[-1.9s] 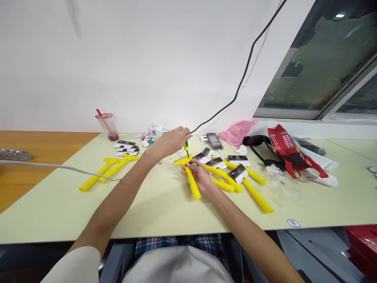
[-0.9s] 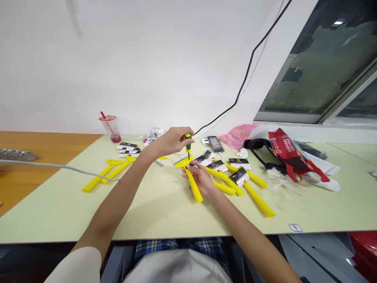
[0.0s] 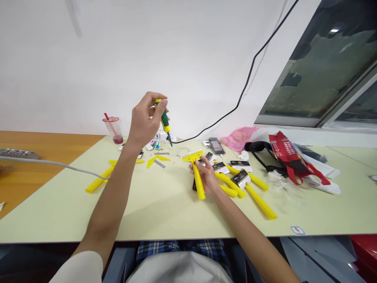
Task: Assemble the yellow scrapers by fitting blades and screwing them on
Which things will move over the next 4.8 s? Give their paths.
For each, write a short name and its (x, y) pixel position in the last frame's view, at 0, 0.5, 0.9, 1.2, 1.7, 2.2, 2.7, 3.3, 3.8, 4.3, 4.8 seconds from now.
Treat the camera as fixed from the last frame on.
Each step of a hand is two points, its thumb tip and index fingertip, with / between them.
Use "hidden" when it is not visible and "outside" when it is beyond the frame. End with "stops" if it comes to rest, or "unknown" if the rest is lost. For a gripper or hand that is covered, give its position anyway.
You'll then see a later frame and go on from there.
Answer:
green and yellow screwdriver: (165, 121) (156, 127) (162, 123) (165, 158) (179, 170) (186, 174) hidden hidden (217, 158) (211, 132) (195, 138)
yellow scraper: (198, 176) (199, 172) (202, 163) (201, 156) (198, 175) (194, 180) (203, 170) (212, 164) (204, 149) (192, 127) (180, 135)
black and white card sleeve: hidden hidden hidden hidden hidden hidden hidden (141, 152) (167, 138) (169, 149) (170, 152)
left hand: (168, 100)/(166, 102) (168, 111)/(168, 116) (173, 119)/(172, 123) (190, 141)/(188, 144) (179, 160)/(181, 158) (186, 162)/(184, 165) (150, 144)/(138, 139) (149, 156)/(139, 144) (176, 148)/(162, 126) (180, 167)/(155, 132) (184, 167)/(162, 135)
right hand: (195, 162)/(200, 158) (199, 160)/(204, 154) (195, 164)/(200, 158) (198, 156)/(201, 151) (193, 159)/(193, 160) (189, 163)/(187, 168) (202, 152)/(199, 156) (214, 147)/(209, 151) (217, 144)/(217, 147) (202, 113)/(200, 118) (179, 126)/(180, 131)

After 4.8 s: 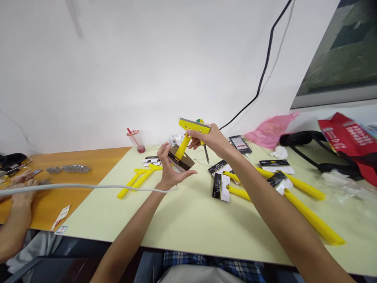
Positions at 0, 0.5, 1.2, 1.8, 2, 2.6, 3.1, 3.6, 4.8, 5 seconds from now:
green and yellow screwdriver: (203, 141) (205, 143) (207, 131) (210, 131) (210, 129) (224, 115) (229, 118) (225, 127) (195, 171) (193, 179)
yellow scraper: (187, 141) (191, 141) (193, 148) (186, 162) (187, 164) (203, 166) (201, 167) (217, 172) (233, 187) (235, 189)
black and white card sleeve: (180, 159) (185, 158) (191, 159) (189, 149) (192, 150) (207, 141) (205, 139) (211, 152) (220, 171) (220, 171)
left hand: (197, 174)/(170, 143) (189, 160)/(175, 140) (195, 163)/(192, 167) (192, 160)/(194, 158) (194, 161)/(196, 161) (209, 146)/(209, 150) (207, 145)/(208, 147) (160, 160)/(162, 161) (151, 172)/(149, 166) (152, 172)/(152, 166)
right hand: (184, 132)/(187, 136) (190, 129)/(193, 134) (192, 141)/(202, 145) (194, 135)/(199, 142) (193, 138)/(201, 144) (208, 122)/(211, 140) (209, 136)/(217, 139) (212, 149)/(220, 147) (190, 182)/(188, 180) (185, 186)/(181, 184)

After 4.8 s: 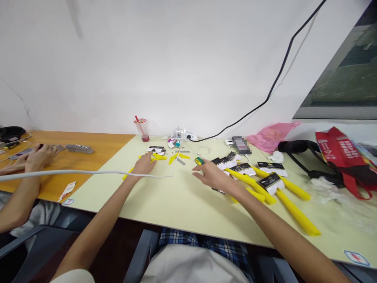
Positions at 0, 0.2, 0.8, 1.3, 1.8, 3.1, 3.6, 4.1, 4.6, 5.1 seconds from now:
green and yellow screwdriver: (200, 163) (196, 170) (207, 169) hidden hidden hidden hidden hidden hidden hidden
yellow scraper: (152, 160) (150, 161) (191, 178) (205, 165) (206, 174) (210, 178) stops
small yellow clamp plate: (173, 159) (173, 159) (173, 159) (173, 159) hidden (188, 162) (192, 168) (191, 165) (191, 163) (194, 164)
left hand: (155, 161)/(153, 154) (156, 161)/(156, 155) (191, 169)/(193, 165) (199, 158)/(195, 147) (188, 151)/(192, 153) (190, 160)/(190, 160) (198, 160)/(196, 160) (198, 159)/(197, 163) (199, 164)/(199, 160) (202, 167)/(202, 161)
right hand: (194, 172)/(192, 171) (188, 175)/(184, 174) (198, 166)/(195, 161) (203, 158)/(199, 162) (199, 164)/(198, 168) (198, 166)/(196, 168) (197, 165)/(197, 170) (199, 164)/(198, 168) stops

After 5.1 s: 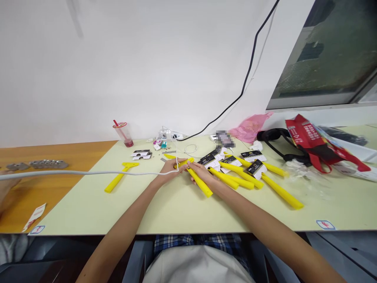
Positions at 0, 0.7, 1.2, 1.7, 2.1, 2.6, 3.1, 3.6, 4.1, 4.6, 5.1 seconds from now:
left hand: (189, 166)/(189, 160) (185, 161)/(186, 158) (175, 158)/(175, 157) (177, 159)/(178, 158) (178, 158)/(178, 158) (182, 156)/(180, 157) (188, 163)/(185, 162) (187, 165)/(185, 161) (182, 158)/(180, 158) (184, 161)/(182, 160) (181, 161)/(178, 161)
right hand: (186, 161)/(185, 166) (186, 161)/(187, 165) (188, 161)/(191, 165) (189, 158)/(194, 165) (190, 158)/(194, 164) (189, 158)/(194, 164) (188, 160)/(193, 165) stops

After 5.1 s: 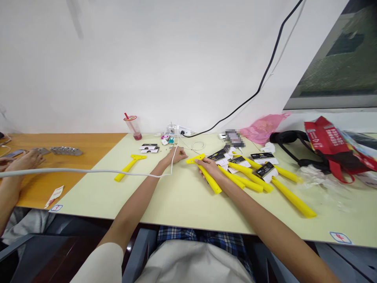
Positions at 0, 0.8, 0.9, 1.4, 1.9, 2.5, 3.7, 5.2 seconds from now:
grey metal blade: hidden hidden hidden hidden (172, 155) (172, 155) (176, 158) (181, 158)
left hand: (188, 157)/(185, 157) (192, 151)/(190, 153) (196, 153)/(195, 156) (200, 159)/(198, 160) (199, 162)/(196, 161) (198, 161)/(197, 160) (178, 159)/(176, 154) (186, 151)/(185, 155)

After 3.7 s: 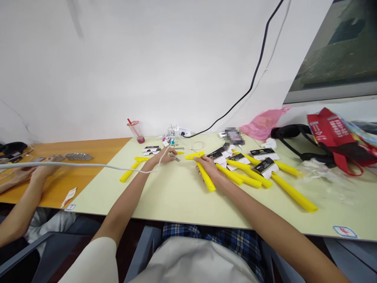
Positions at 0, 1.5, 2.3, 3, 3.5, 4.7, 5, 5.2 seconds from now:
left hand: (178, 159)/(176, 155) (184, 151)/(184, 155) (184, 150)/(183, 154) (184, 150)/(183, 154) (184, 149)/(183, 154) (190, 157)/(189, 160) stops
right hand: (192, 158)/(197, 160) (189, 163)/(192, 164) (187, 163)/(193, 165) (188, 163)/(195, 166) (188, 163)/(195, 166) (187, 165)/(191, 167) stops

